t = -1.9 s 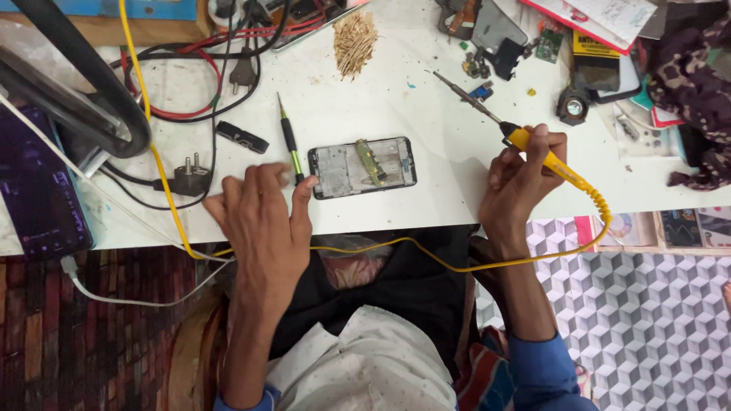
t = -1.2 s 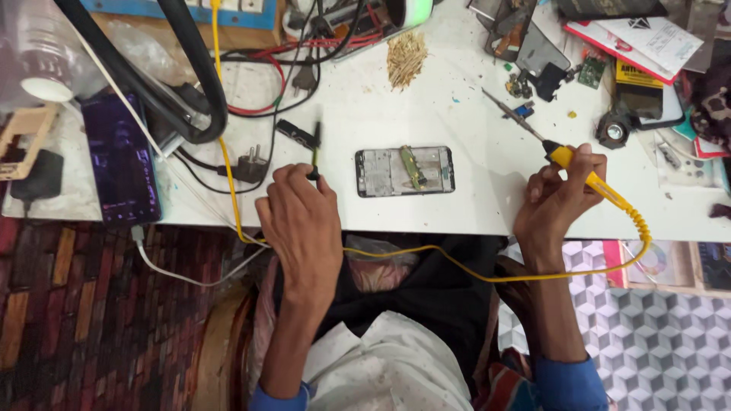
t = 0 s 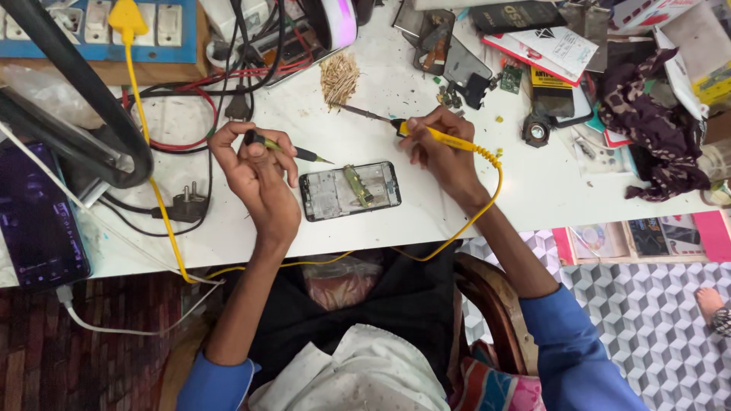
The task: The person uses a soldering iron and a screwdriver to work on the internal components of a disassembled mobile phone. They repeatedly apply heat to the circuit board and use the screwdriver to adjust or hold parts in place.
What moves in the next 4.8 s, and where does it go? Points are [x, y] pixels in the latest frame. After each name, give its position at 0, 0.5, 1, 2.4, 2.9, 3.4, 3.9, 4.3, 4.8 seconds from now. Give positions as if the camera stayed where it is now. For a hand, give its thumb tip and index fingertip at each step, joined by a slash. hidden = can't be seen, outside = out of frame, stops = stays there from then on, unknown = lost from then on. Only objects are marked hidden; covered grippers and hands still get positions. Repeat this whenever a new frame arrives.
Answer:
yellow soldering iron: [413, 129] [453, 125] [494, 190] [505, 196] [521, 212] [522, 208] [548, 198] stops
green and black screwdriver: [288, 150] [310, 154] [326, 158] [342, 181] [387, 183] [309, 196] [259, 191] stops
small narrow green circuit board: [356, 186] [356, 186] [358, 187] [405, 183] [413, 183] [413, 183] [414, 186] [429, 212] [409, 226]
left hand: [256, 144]/[255, 129] [277, 146]/[285, 125] [312, 146]/[319, 131] [326, 185]/[325, 179] [372, 185]/[382, 174] [305, 229]/[334, 216] [423, 241]/[405, 182] [428, 274]/[425, 196] [407, 251]/[405, 232]
right hand: [412, 120]/[416, 131] [464, 127]/[457, 123] [521, 179]/[501, 190] [532, 191]/[506, 201] [550, 210]/[520, 216] [549, 203]/[520, 209] [578, 196]/[549, 206] [573, 198]/[545, 203] [569, 196]/[542, 205]

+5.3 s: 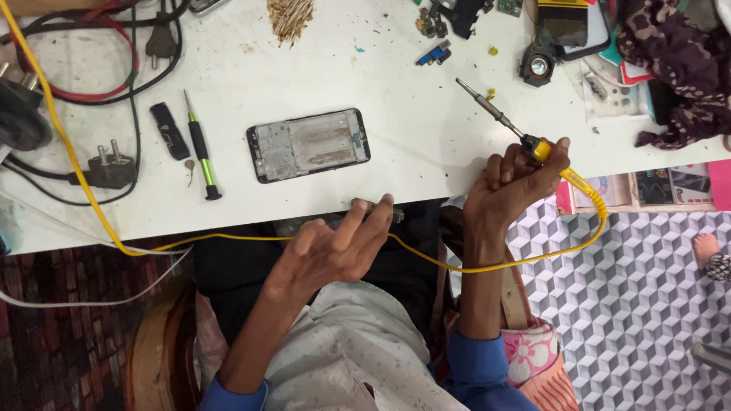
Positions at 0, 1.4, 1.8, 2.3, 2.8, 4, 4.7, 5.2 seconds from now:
yellow soldering iron: [540, 150] [530, 149] [528, 148] [524, 147] [519, 144] [476, 147] [476, 146] [465, 146]
green and black screwdriver: [200, 144] [200, 144] [200, 144] [200, 144] [200, 144] [200, 144] [234, 127] [287, 97]
small narrow green circuit board: [375, 210] hidden [315, 138] stops
left hand: [384, 218]/[379, 204] [319, 135]/[290, 91] [307, 109]/[282, 62] [296, 120]/[283, 64] [161, 189]/[107, 160] [236, 181]/[209, 182] [203, 125]/[202, 117] [282, 77]/[286, 63]
right hand: [571, 145]/[540, 155] [563, 144]/[533, 152] [558, 138]/[533, 151] [553, 134]/[527, 152] [549, 131]/[525, 155] [507, 126]/[486, 147] [507, 128]/[480, 147] [495, 127]/[474, 148]

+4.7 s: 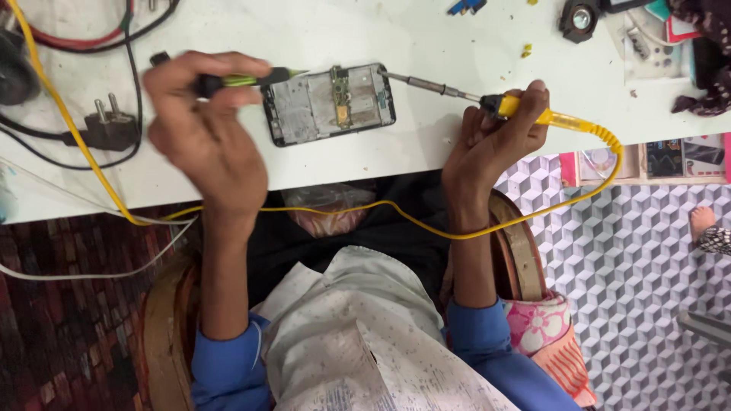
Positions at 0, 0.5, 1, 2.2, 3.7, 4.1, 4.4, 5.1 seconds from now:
yellow soldering iron: [508, 107] [497, 107] [493, 107] [483, 116] [473, 105] [474, 112] [466, 111] [460, 69]
green and black screwdriver: [254, 79] [309, 46] [324, 49] [347, 39] [342, 40] hidden hidden hidden
left hand: [220, 74]/[219, 63] [307, 19]/[312, 2] [328, 21]/outside [371, 29]/outside [345, 27]/outside [343, 29]/outside [342, 30]/outside [348, 39]/outside
right hand: [545, 87]/[512, 108] [533, 85]/[507, 109] [527, 82]/[503, 109] [523, 92]/[496, 117] [510, 72]/[486, 102] [508, 87]/[486, 111] [500, 83]/[477, 111] [442, 32]/[448, 80]

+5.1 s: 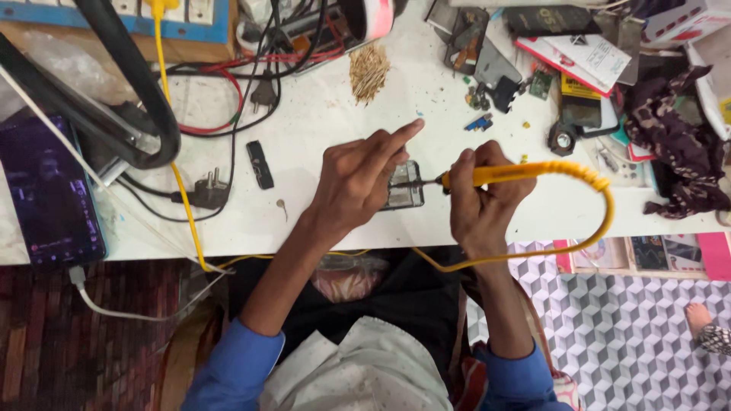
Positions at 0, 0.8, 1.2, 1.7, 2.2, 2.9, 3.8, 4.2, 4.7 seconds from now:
yellow soldering iron: [480, 176] [481, 176] [471, 182] [479, 177] [474, 175] [473, 185] [506, 181] [501, 184] [510, 186]
green and black screwdriver: hidden [294, 143] [294, 143] [294, 143] [294, 143] [308, 155] [335, 173] [344, 192] [372, 175]
left hand: [398, 148]/[417, 113] [311, 218]/[267, 180] [212, 196]/[61, 186] [336, 253]/[309, 228] [300, 193]/[267, 162] [313, 173]/[304, 166] [327, 166]/[327, 163] [338, 192]/[342, 184] [375, 176]/[378, 169]
right hand: [467, 151]/[470, 182] [468, 147]/[472, 181] [456, 156]/[462, 189] [467, 150]/[469, 179] [456, 150]/[466, 184] [491, 158]/[484, 178] [533, 169]/[509, 180] [528, 170]/[506, 184] [538, 180]/[513, 187]

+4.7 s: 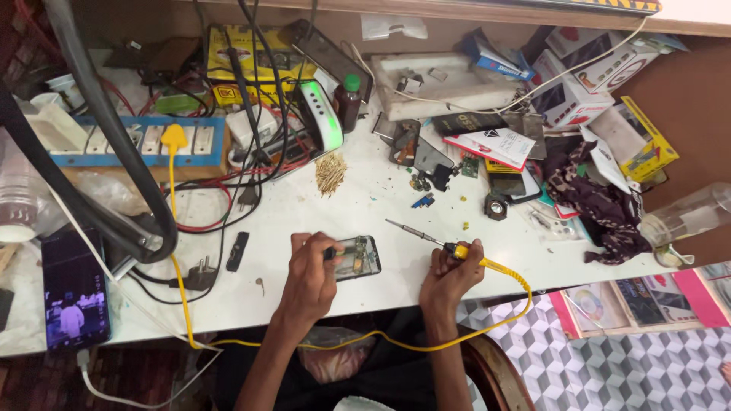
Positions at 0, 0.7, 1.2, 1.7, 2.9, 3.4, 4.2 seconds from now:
yellow soldering iron: [460, 251] [464, 250] [428, 200] [414, 195] [398, 203] stops
green and black screwdriver: [336, 252] [316, 243] [313, 239] [323, 236] [322, 237] [322, 239] [326, 245]
small narrow green circuit board: [360, 255] [339, 257] stops
left hand: [338, 254]/[338, 247] [318, 240]/[316, 237] [305, 231]/[309, 225] [320, 229]/[318, 222] [321, 230]/[318, 232] [319, 233]/[317, 233] [315, 248]/[322, 238]
right hand: [482, 243]/[463, 252] [485, 242]/[465, 256] [440, 189]/[431, 201] [422, 183]/[418, 193] [391, 192]/[396, 201] stops

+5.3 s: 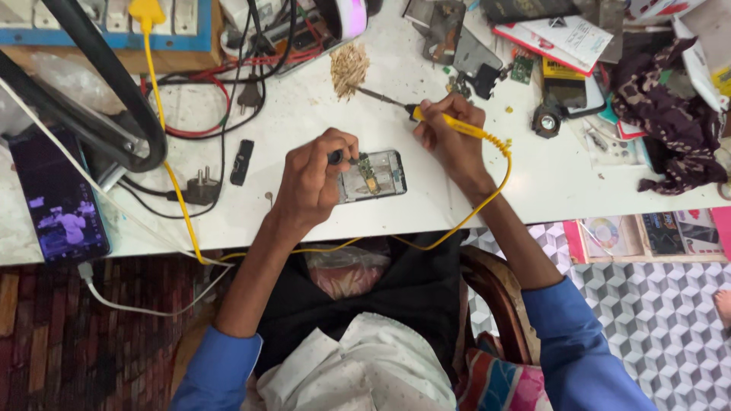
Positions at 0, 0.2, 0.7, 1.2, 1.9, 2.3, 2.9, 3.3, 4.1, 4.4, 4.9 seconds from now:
yellow soldering iron: [427, 115] [429, 116] [429, 116] [473, 131] [491, 172] [491, 178] [496, 183] [491, 184] [489, 181] stops
green and black screwdriver: [344, 159] [345, 158] [344, 160] [345, 157] [341, 152] [342, 149] [349, 144] [351, 143] stops
left hand: [335, 158]/[341, 148] [333, 162]/[340, 149] [332, 165]/[339, 151] [335, 157]/[341, 144] [338, 148]/[336, 139] [339, 140]/[338, 135] [345, 142]/[350, 129] [349, 140]/[355, 125] [348, 135]/[351, 123] [354, 138]/[356, 129] [355, 139]/[357, 129]
right hand: [424, 99]/[427, 116] [430, 99]/[434, 116] [428, 98]/[434, 117] [479, 134]/[476, 129] [505, 154]/[505, 172] [507, 157]/[505, 172] [524, 161]/[510, 180] [519, 163]/[504, 182] [514, 159]/[501, 181] [521, 160]/[508, 174] [517, 155]/[509, 183]

